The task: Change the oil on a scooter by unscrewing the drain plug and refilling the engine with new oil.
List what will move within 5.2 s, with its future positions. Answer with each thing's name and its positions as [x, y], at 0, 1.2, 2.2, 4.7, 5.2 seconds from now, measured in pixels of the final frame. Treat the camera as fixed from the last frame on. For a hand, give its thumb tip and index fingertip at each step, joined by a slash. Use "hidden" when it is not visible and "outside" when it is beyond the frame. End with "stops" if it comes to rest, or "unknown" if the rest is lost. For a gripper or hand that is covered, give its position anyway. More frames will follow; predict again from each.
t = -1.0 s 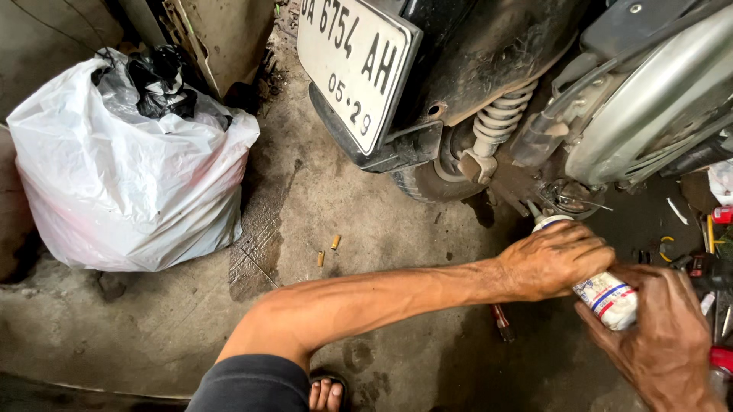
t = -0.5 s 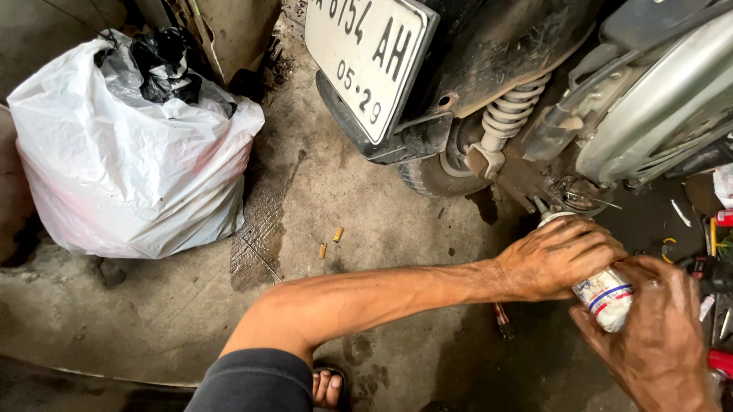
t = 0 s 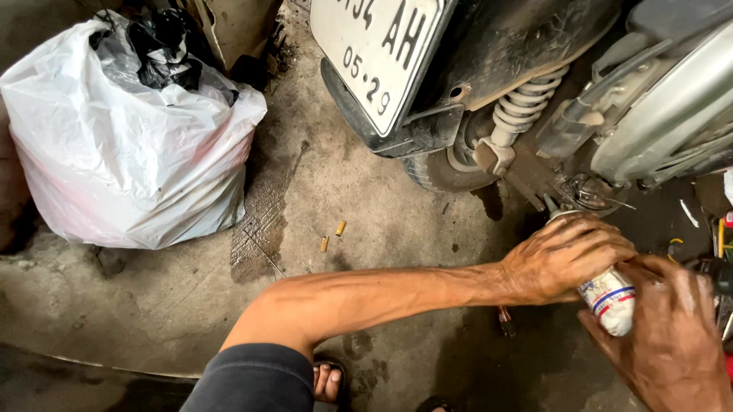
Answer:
white oil bottle with red and blue stripes: [596, 277] [611, 275] [650, 314] [597, 265] [577, 270]
left hand: [596, 282]/[631, 254] [582, 301]/[634, 260] [630, 344]/[670, 290] [568, 278]/[563, 222] [562, 266]/[558, 227]
right hand: [587, 308]/[624, 263] [596, 283]/[644, 245] [608, 331]/[674, 293] [561, 273]/[627, 247] [577, 297]/[589, 240]

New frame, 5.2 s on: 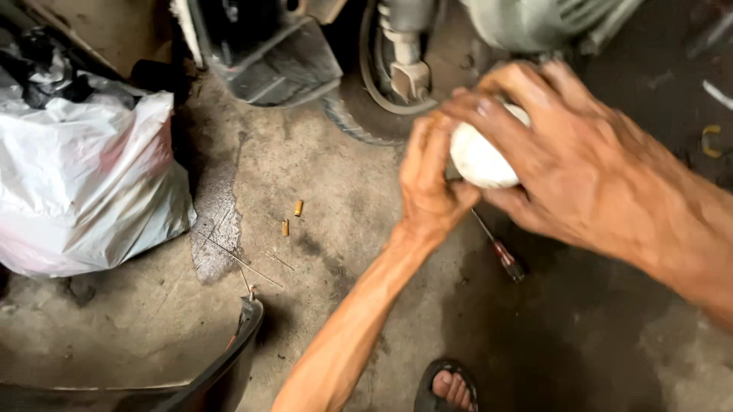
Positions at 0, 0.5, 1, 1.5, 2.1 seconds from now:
white oil bottle with red and blue stripes: [486, 149] [468, 145] [483, 157] [502, 161] [497, 160]
left hand: [483, 155]/[455, 108] [494, 149]/[457, 118] [515, 150]/[492, 107] [492, 161]/[509, 116] [487, 160]/[505, 120]
right hand: [495, 180]/[465, 98] [517, 152]/[489, 114] [521, 182]/[484, 95] [552, 181]/[521, 125] [530, 180]/[505, 112]

